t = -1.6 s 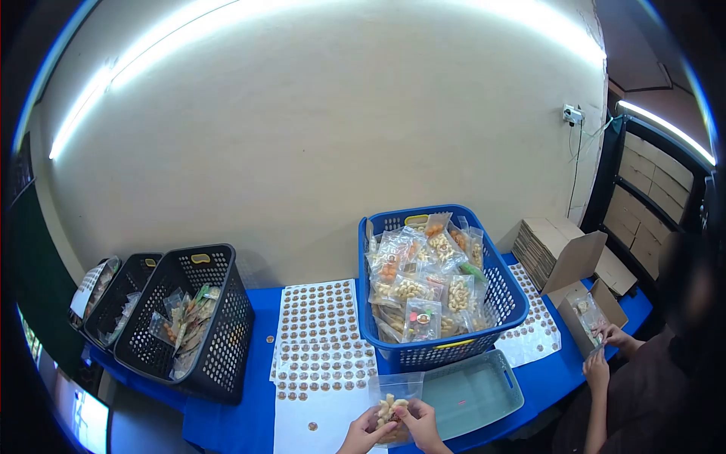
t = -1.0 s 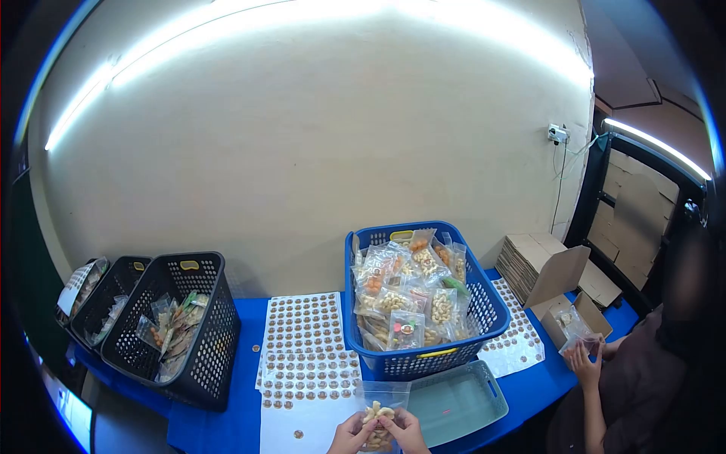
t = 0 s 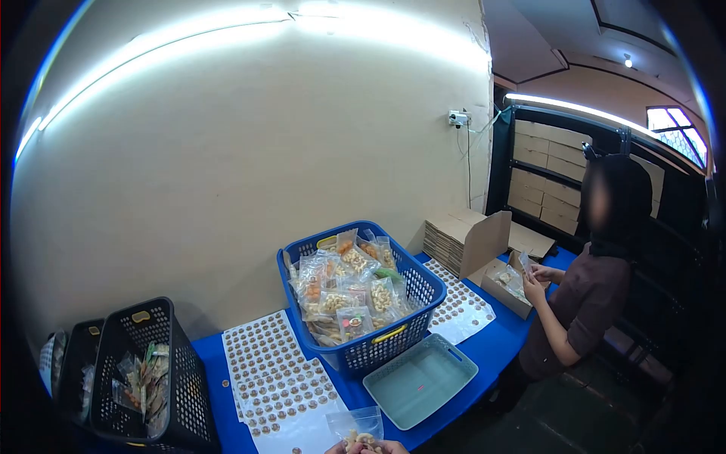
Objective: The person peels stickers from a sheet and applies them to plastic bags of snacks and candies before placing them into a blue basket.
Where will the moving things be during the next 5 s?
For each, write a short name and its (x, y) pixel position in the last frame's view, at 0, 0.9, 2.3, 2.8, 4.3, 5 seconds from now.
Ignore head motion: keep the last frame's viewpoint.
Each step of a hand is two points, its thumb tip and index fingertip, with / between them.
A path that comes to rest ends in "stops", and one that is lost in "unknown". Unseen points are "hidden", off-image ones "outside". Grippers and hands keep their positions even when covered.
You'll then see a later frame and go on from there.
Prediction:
clear plastic bag of pale snacks: (358, 436) outside (352, 409) (362, 409) (316, 385) (328, 386)
left hand: (357, 445)/(357, 442) outside (351, 423)/(347, 418) (367, 424)/(355, 411) (314, 397)/(314, 391) (328, 398)/(324, 388)
right hand: (362, 451)/(358, 444) outside (357, 415)/(351, 411) (364, 411)/(359, 410) (320, 397)/(317, 389) (337, 393)/(334, 387)

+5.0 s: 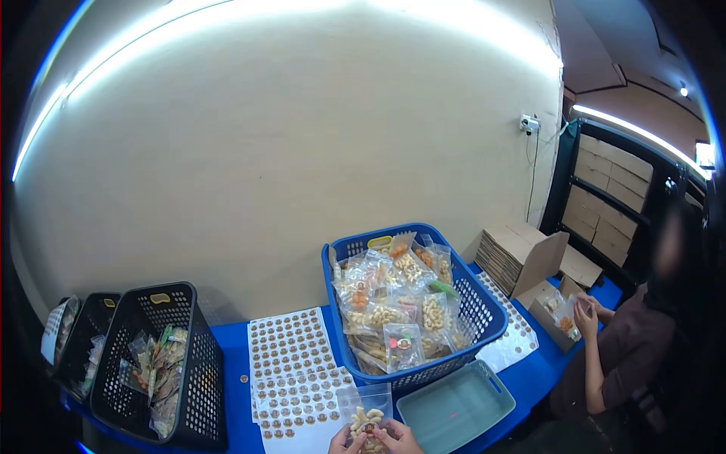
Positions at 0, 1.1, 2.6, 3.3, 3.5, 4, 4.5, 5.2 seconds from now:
clear plastic bag of pale snacks: (366, 420) outside outside outside outside outside (406, 430) (388, 421)
left hand: (364, 435)/(360, 420) (355, 440)/(357, 443) outside outside outside (273, 451)/outside outside/(379, 438) outside/(372, 442)
right hand: (376, 430)/(372, 421) outside/(405, 443) outside outside outside outside/(410, 453) outside/(411, 437) (421, 443)/(418, 445)

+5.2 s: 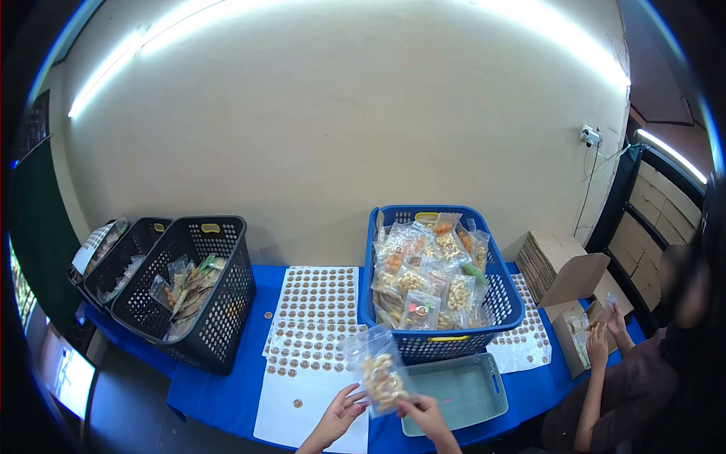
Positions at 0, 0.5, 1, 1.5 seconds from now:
clear plastic bag of pale snacks: (380, 371) (470, 279) hidden hidden
left hand: (358, 403)/(358, 387) (340, 403)/(341, 395) (297, 388)/(299, 381) (181, 319)/(183, 314)
right hand: (402, 403)/(399, 405) (476, 320)/(463, 318) (408, 384)/(407, 391) (345, 366)/(353, 357)

